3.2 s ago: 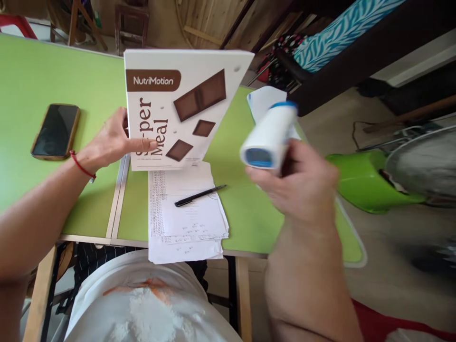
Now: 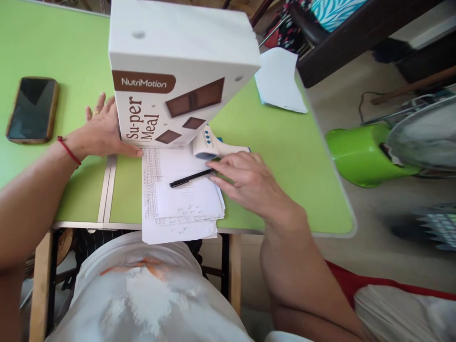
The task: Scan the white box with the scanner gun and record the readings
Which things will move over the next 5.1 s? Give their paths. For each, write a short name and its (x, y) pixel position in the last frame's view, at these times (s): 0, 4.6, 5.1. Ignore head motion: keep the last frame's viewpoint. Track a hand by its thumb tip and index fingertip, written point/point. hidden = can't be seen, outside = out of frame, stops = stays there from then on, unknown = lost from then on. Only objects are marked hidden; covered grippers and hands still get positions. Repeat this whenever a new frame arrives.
black pen: (194, 177) (205, 195) (214, 203)
left hand: (146, 160)/(142, 112) (152, 161)/(144, 105) (157, 165)/(146, 116)
right hand: (211, 175)/(205, 173) (176, 185)/(179, 193) (190, 178)/(190, 180)

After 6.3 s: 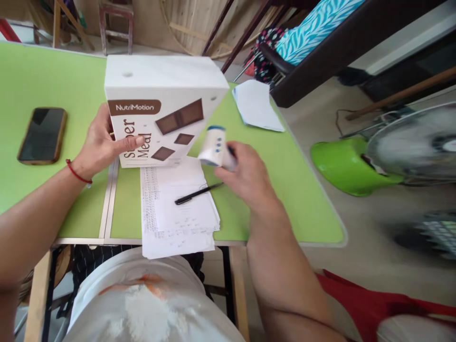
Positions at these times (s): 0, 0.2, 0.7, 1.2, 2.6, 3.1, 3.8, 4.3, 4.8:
white NutriMotion Super Meal box: (160, 114) (166, 124) (172, 157) (169, 159) (165, 106) (163, 107) (171, 121) stops
white and blue scanner gun: (217, 151) (330, 163) (231, 231) (203, 212) (305, 158) (206, 157) (209, 162) stops
black pen: (198, 194) (198, 194) (198, 194) (198, 194) (198, 194) (198, 194) (225, 189) (212, 207) (209, 211)
left hand: (148, 140)/(143, 113) (149, 150)/(153, 125) (153, 181)/(168, 156) (151, 188)/(167, 168) (143, 157)/(152, 122) (147, 139)/(141, 98) (154, 179)/(128, 124) (157, 178)/(131, 124) (157, 182)/(133, 124)
right hand: (215, 168)/(218, 149) (245, 184)/(260, 168) (206, 259)/(191, 217) (181, 238)/(174, 218) (232, 190)/(237, 167) (202, 170)/(205, 152) (218, 187)/(214, 190) (170, 201)/(176, 202) (168, 203)/(177, 210)

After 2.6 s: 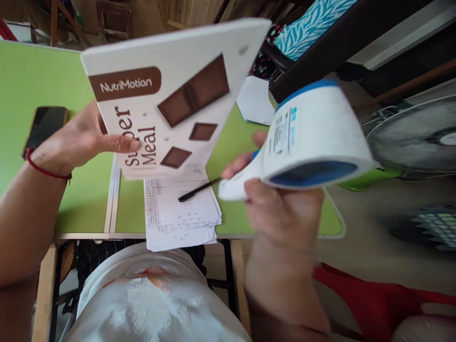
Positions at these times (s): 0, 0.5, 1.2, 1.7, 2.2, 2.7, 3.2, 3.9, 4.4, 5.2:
white NutriMotion Super Meal box: (167, 103) (164, 104) (172, 118) stops
white and blue scanner gun: (303, 147) (206, 154) (214, 157) stops
black pen: (200, 189) (200, 189) (226, 184) (214, 201) (212, 205) (210, 207) (212, 206) stops
left hand: (146, 152)/(155, 119) (150, 136)/(142, 96) (155, 176)/(129, 123) (159, 174)/(131, 122) (158, 179)/(133, 122) (159, 180)/(131, 123) (160, 179)/(131, 123) (159, 179)/(132, 121) (156, 181)/(136, 125) (151, 177)/(139, 129)
right hand: (233, 182)/(238, 161) (202, 167)/(205, 149) (218, 183)/(215, 185) (173, 196)/(179, 198) (171, 198)/(179, 205) (169, 198)/(178, 206) (171, 197)/(180, 204) stops

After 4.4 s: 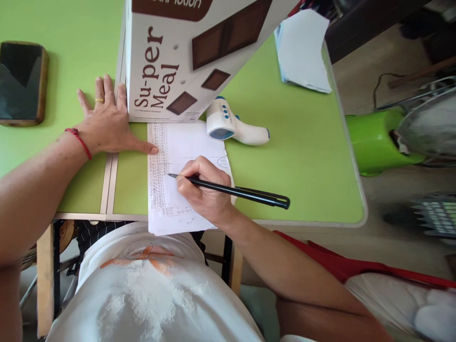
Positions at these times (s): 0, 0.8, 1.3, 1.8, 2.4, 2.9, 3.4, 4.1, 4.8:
white NutriMotion Super Meal box: (194, 52) (194, 52) (194, 52) (203, 29) outside outside (235, 35) (222, 100) (170, 148)
white and blue scanner gun: (234, 125) (234, 125) (234, 125) (234, 125) (234, 125) (234, 125) (234, 125) (240, 123) (204, 266)
black pen: (230, 189) (232, 188) (233, 189) (221, 219) (208, 222) (204, 231) (238, 207) (215, 170) (215, 170)
right hand: (177, 176)/(189, 185) (180, 174)/(191, 184) (179, 175)/(192, 185) (185, 225)/(196, 191) (179, 221)/(186, 192) (181, 223)/(178, 215) (220, 192)/(219, 177) (234, 131)/(229, 121) (172, 299)/(175, 264)

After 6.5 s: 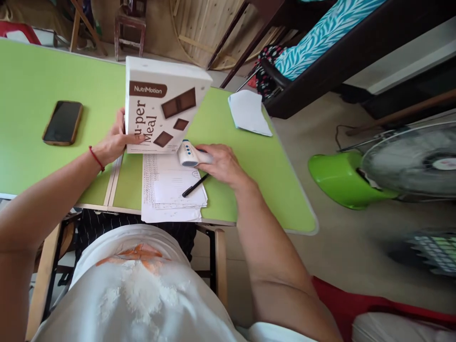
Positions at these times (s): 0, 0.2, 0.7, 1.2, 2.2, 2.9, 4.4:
black pen: (196, 185) (196, 185) (228, 176) (197, 179) (189, 184) stops
right hand: (196, 164)/(192, 149) (204, 165)/(198, 154) (210, 174)/(208, 176) (164, 177)/(168, 177) (161, 180)/(164, 185) (162, 179)/(165, 184) (165, 178)/(168, 183)

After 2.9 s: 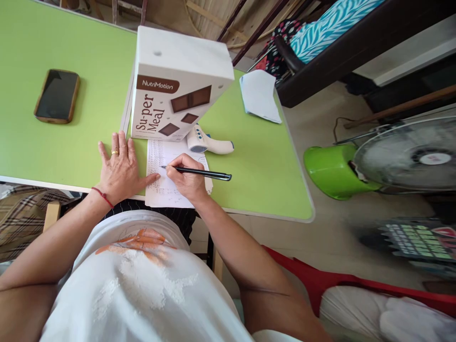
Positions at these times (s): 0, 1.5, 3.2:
white and blue scanner gun: (207, 143) (207, 143) (214, 129)
right hand: (169, 167)/(172, 172) (172, 166)/(175, 171) (216, 146)/(219, 125)

